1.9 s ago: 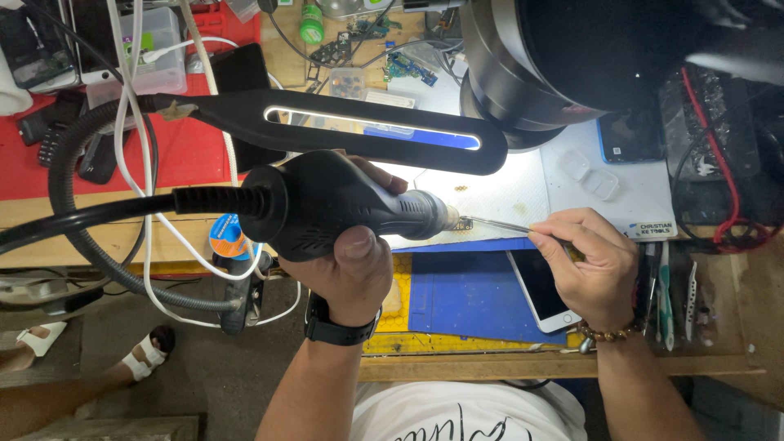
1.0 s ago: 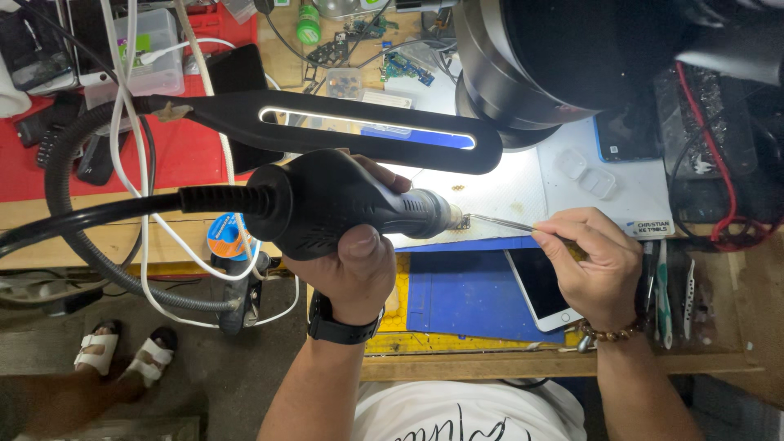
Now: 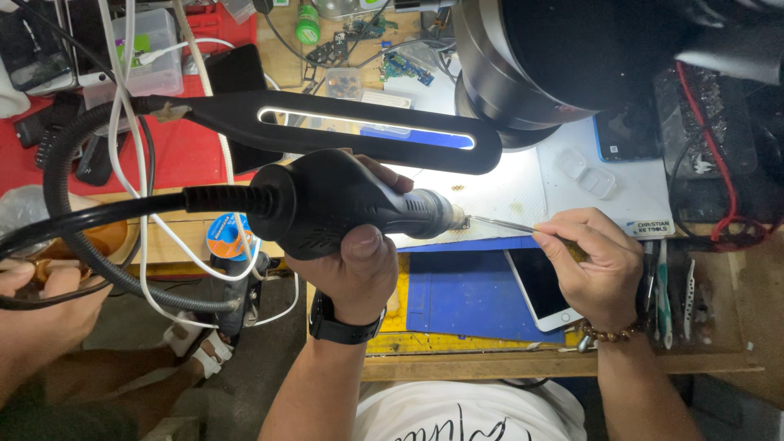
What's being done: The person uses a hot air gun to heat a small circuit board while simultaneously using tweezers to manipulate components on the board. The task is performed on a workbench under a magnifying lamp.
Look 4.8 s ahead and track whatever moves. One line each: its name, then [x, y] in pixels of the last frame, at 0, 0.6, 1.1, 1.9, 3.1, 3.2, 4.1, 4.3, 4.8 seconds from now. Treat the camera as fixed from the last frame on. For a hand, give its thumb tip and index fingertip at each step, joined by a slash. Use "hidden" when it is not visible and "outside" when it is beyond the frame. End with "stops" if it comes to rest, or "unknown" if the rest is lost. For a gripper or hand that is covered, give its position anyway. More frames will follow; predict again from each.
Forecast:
left hand: [372, 250]/[354, 164] [375, 249]/[359, 172] [370, 254]/[356, 175] [368, 253]/[357, 177] [370, 259]/[364, 179] [371, 258]/[369, 185] [369, 260]/[372, 194] [379, 257]/[368, 178] [360, 250]/[339, 167]

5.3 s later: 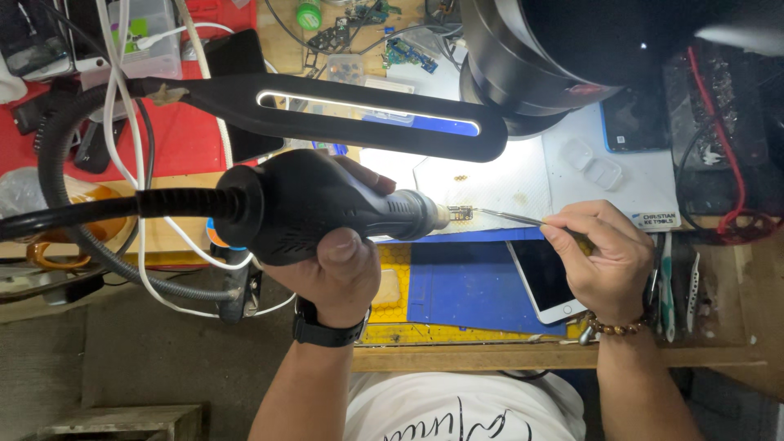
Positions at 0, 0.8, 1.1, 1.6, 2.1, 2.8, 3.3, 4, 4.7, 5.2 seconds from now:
black hot air gun: [321, 207] [344, 202] [342, 203] [345, 203] [345, 204] [348, 205] [348, 205] [349, 205] [348, 205] [338, 203]
left hand: [349, 250]/[340, 172] [372, 247]/[372, 179] [373, 250]/[370, 182] [373, 251]/[374, 178] [374, 251]/[377, 187] [375, 254]/[381, 192] [376, 255]/[373, 179] [378, 253]/[378, 182] [375, 250]/[372, 173] [365, 246]/[361, 179]

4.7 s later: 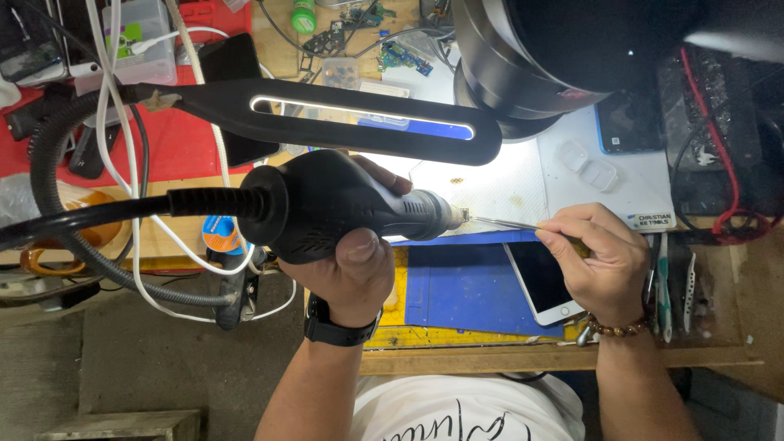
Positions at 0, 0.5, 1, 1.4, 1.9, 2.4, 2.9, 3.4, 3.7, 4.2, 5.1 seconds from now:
black hot air gun: [341, 207] [331, 205] [320, 213] [308, 212] [304, 213] [303, 213] [291, 216] [278, 219] stops
metal tweezers: [526, 227] [521, 225] [516, 230] [510, 227] [510, 227] [510, 227] [504, 227] stops
left hand: [367, 252]/[365, 175] [357, 249]/[354, 181] [343, 257]/[355, 198] [332, 258]/[339, 189] [330, 257]/[322, 176] [325, 259]/[324, 180] [310, 262]/[313, 185] [297, 268]/[308, 191] [298, 267]/[310, 193] [299, 266]/[308, 189] [299, 267]/[304, 187]
right hand: [542, 228]/[546, 225] [535, 229]/[541, 224] [529, 232]/[536, 227] [524, 231]/[530, 226] [523, 230]/[530, 226] [523, 231]/[530, 226] [517, 229]/[524, 226] stops

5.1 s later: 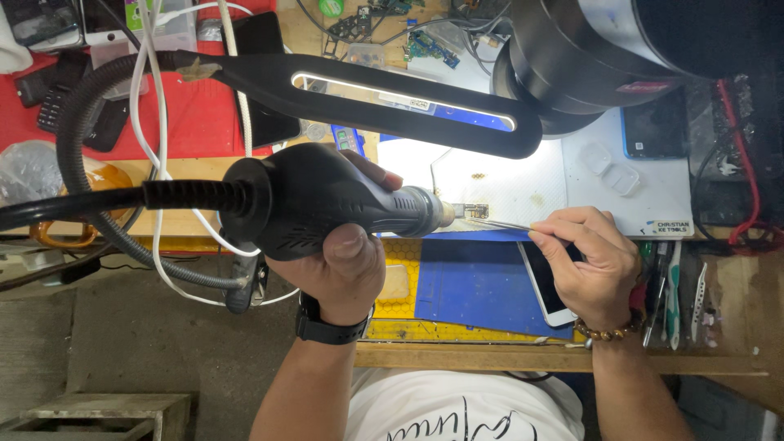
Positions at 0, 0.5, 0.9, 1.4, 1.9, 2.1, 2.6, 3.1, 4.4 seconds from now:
black hot air gun: [328, 202] [329, 203] [328, 203] [325, 204] [316, 205] [312, 204] [302, 204] stops
metal tweezers: [519, 228] [520, 228] [519, 227] [519, 229] [519, 228] [517, 221] [503, 224] stops
left hand: [352, 253]/[348, 172] [353, 253]/[344, 168] [352, 253]/[344, 168] [351, 257]/[347, 175] [338, 253]/[340, 177] [336, 251]/[330, 169] [330, 255]/[316, 168] stops
right hand: [533, 231]/[541, 228] [533, 231]/[541, 229] [533, 230]/[541, 228] [534, 230]/[540, 228] [534, 231]/[541, 228] [534, 225]/[539, 221] [519, 224]/[523, 220] stops

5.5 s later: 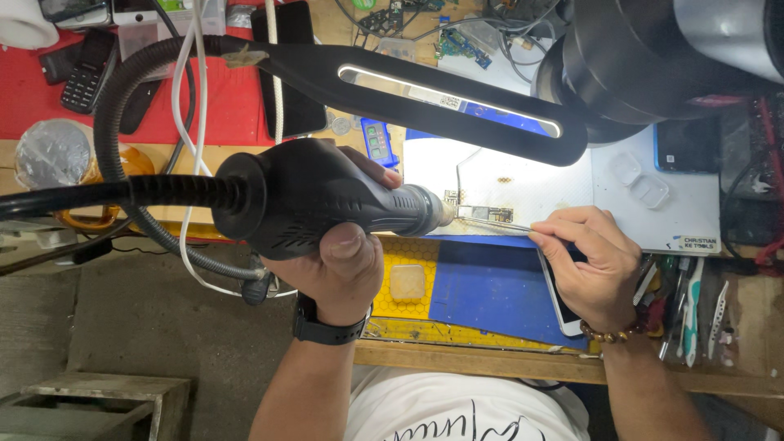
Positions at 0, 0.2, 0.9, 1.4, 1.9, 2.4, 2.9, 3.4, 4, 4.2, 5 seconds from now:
left hand: [355, 254]/[341, 168] [354, 257]/[336, 170] [353, 259]/[336, 171] [351, 256]/[336, 167] [347, 254]/[333, 170] [349, 255]/[332, 170] [352, 254]/[332, 171] [349, 256]/[332, 169] [346, 257]/[329, 170] stops

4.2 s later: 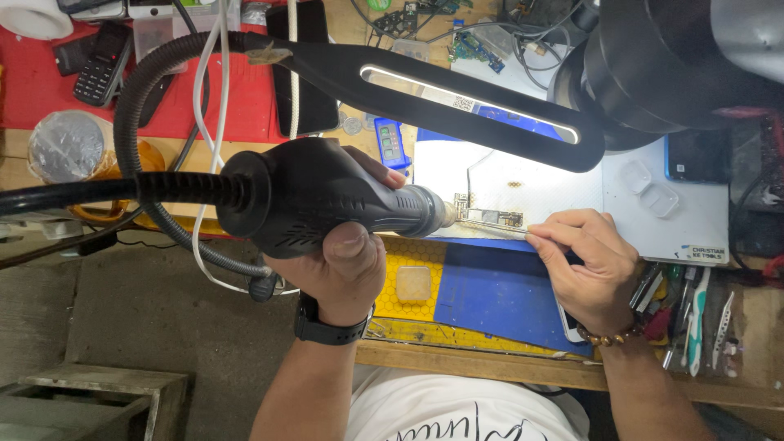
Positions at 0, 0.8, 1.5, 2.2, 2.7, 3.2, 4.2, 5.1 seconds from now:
black hot air gun: [327, 198] [328, 201] [340, 186] [354, 181] [360, 181] [359, 186] [360, 191] [360, 179]
metal tweezers: [514, 232] [514, 232] [538, 219] [573, 204] [568, 208] [568, 208] [561, 223] [534, 218]
left hand: [359, 254]/[339, 168] [361, 255]/[340, 171] [374, 243]/[342, 147] [395, 240]/[368, 145] [400, 239]/[375, 152] [398, 242]/[366, 149] [395, 246]/[375, 154] [394, 238]/[363, 134]
right hand: [530, 234]/[536, 230] [528, 235]/[534, 230] [554, 226]/[561, 221] [586, 219]/[597, 214] [582, 220]/[593, 221] [583, 219]/[594, 220] [577, 227]/[585, 226] [555, 222]/[559, 218]

